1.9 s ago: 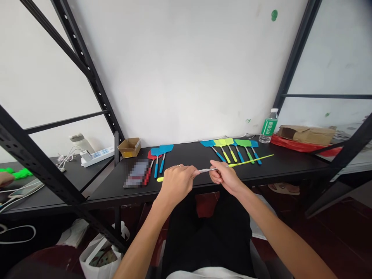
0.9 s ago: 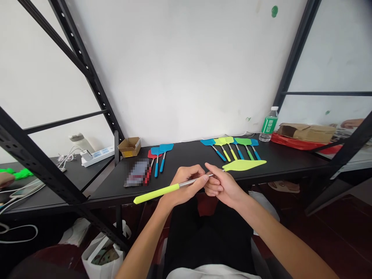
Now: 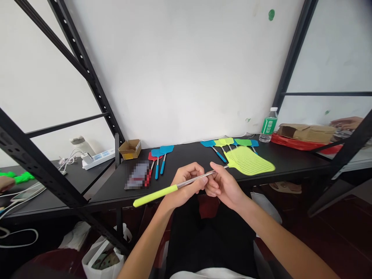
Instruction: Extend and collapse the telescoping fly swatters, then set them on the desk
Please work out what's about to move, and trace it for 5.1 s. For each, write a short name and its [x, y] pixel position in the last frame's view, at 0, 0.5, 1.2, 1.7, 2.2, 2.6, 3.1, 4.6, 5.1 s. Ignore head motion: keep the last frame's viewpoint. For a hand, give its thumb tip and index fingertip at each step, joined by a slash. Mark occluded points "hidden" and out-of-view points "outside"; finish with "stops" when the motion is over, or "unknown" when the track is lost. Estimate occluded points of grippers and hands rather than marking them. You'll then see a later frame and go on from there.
neon yellow telescoping fly swatter: [209, 174] [210, 181] [209, 176] [211, 177] [211, 176] [217, 177] [216, 182] [213, 181] [213, 177]
left hand: [209, 178]/[204, 182] [211, 183]/[204, 193] [202, 171]/[196, 188] [202, 170]/[193, 188] [205, 171]/[202, 191] [220, 187]/[216, 189] [213, 183]/[211, 200] [216, 186]/[213, 192] [207, 176]/[205, 196]
right hand: [209, 163]/[218, 189] [205, 170]/[220, 196] [207, 168]/[210, 192] [210, 173]/[212, 192] [215, 169]/[217, 191] [215, 162]/[223, 194] [208, 173]/[218, 203] [210, 170]/[221, 200] [212, 168]/[218, 196]

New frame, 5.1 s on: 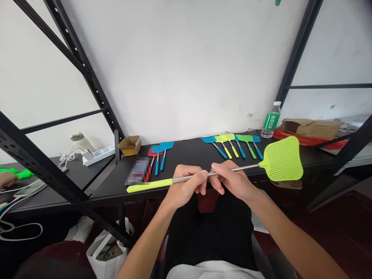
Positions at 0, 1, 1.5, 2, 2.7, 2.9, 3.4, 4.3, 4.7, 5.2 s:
neon yellow telescoping fly swatter: [213, 174] [228, 176] [230, 177] [232, 179] [228, 174] [223, 174] [229, 185] [233, 190] [233, 189] [225, 171]
left hand: [206, 172]/[205, 193] [205, 170]/[196, 188] [202, 170]/[191, 186] [202, 170]/[189, 186] [198, 168]/[191, 189] [205, 175]/[202, 189] [222, 197]/[213, 200] [214, 186]/[202, 215] [211, 184]/[199, 212] [204, 176]/[200, 195]
right hand: [211, 164]/[218, 192] [217, 170]/[219, 192] [216, 173]/[217, 191] [217, 175]/[217, 191] [227, 171]/[225, 191] [227, 165]/[224, 193] [214, 179]/[224, 209] [220, 188]/[227, 213] [220, 187]/[226, 210] [219, 171]/[219, 190]

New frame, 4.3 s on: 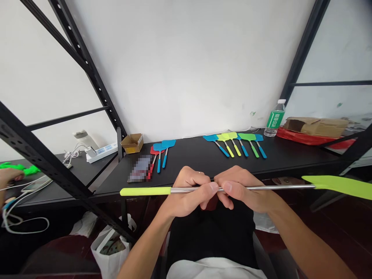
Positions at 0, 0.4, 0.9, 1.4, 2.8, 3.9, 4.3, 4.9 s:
neon yellow telescoping fly swatter: [237, 188] [237, 187] [229, 169] [209, 157] [219, 167] [226, 166] stops
left hand: [218, 184]/[205, 212] [215, 182]/[202, 209] [207, 174]/[203, 192] [201, 165]/[198, 175] [210, 169]/[207, 186] [204, 163]/[197, 179] [203, 163]/[196, 179] [201, 163]/[194, 178]
right hand: [223, 186]/[230, 211] [224, 185]/[229, 208] [222, 169]/[222, 187] [218, 149]/[211, 159] [208, 160]/[214, 185] [209, 161]/[211, 181] stops

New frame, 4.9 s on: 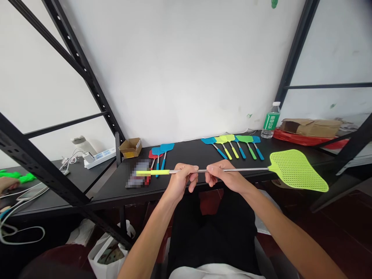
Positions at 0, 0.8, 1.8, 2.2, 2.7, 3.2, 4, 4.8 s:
neon yellow telescoping fly swatter: [223, 170] [223, 170] [212, 167] [213, 167] [213, 169] [219, 166] [216, 165] [214, 168]
left hand: [198, 167]/[191, 182] [197, 166]/[188, 181] [199, 166]/[197, 183] [205, 172]/[203, 181] [205, 174]/[201, 186] [201, 168]/[196, 182] [198, 166]/[195, 175] [196, 167]/[193, 177]
right hand: [207, 167]/[207, 184] [208, 167]/[208, 183] [211, 162]/[209, 184] [213, 158]/[213, 183] [209, 161]/[213, 184] [208, 160]/[210, 180] [204, 162]/[206, 176] [205, 165]/[203, 175]

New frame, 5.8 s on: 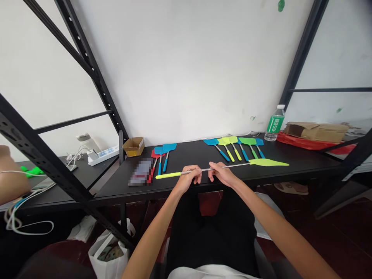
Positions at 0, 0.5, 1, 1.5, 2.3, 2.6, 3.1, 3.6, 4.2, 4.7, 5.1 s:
neon yellow telescoping fly swatter: [220, 167] [220, 167] [220, 167] [218, 167] [218, 167] [218, 166] [220, 165] [218, 163] [215, 159] [215, 158] [221, 156]
left hand: [202, 171]/[201, 177] [198, 166]/[196, 177] [201, 168]/[201, 172] [201, 168]/[200, 176] [200, 166]/[198, 176] [201, 167]/[200, 174] [201, 169]/[201, 173] [200, 166]/[201, 175] [203, 168]/[201, 173] [203, 169]/[204, 169] [200, 168]/[205, 172]
right hand: [210, 163]/[210, 178] [209, 164]/[209, 175] [212, 160]/[211, 173] [211, 161]/[212, 176] [210, 162]/[211, 176] [211, 162]/[212, 175] [211, 161]/[211, 172] [210, 161]/[210, 171] [210, 160]/[208, 166] [216, 156]/[213, 158] [222, 152]/[219, 156]

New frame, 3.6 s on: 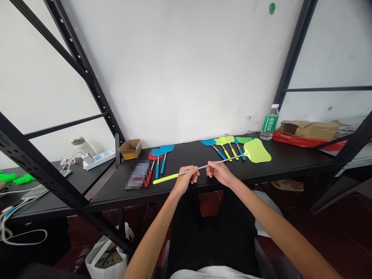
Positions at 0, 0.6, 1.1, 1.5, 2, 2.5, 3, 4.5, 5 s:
neon yellow telescoping fly swatter: [216, 164] [212, 160] [212, 158] [218, 156] [219, 157] [212, 157] [208, 163] [209, 165] [210, 166]
left hand: [198, 167]/[199, 176] [200, 169]/[199, 174] [201, 170]/[202, 170] [198, 169]/[203, 173] [213, 187]/[207, 184] [208, 177]/[206, 185] [208, 174]/[205, 183] [205, 175]/[203, 185] [209, 174]/[204, 188]
right hand: [208, 162]/[208, 171] [208, 161]/[205, 167] [213, 156]/[210, 158] [219, 153]/[217, 156] [221, 152]/[217, 154] [210, 158]/[208, 161] [205, 164]/[205, 170] [206, 164]/[207, 176] [202, 167]/[210, 182]

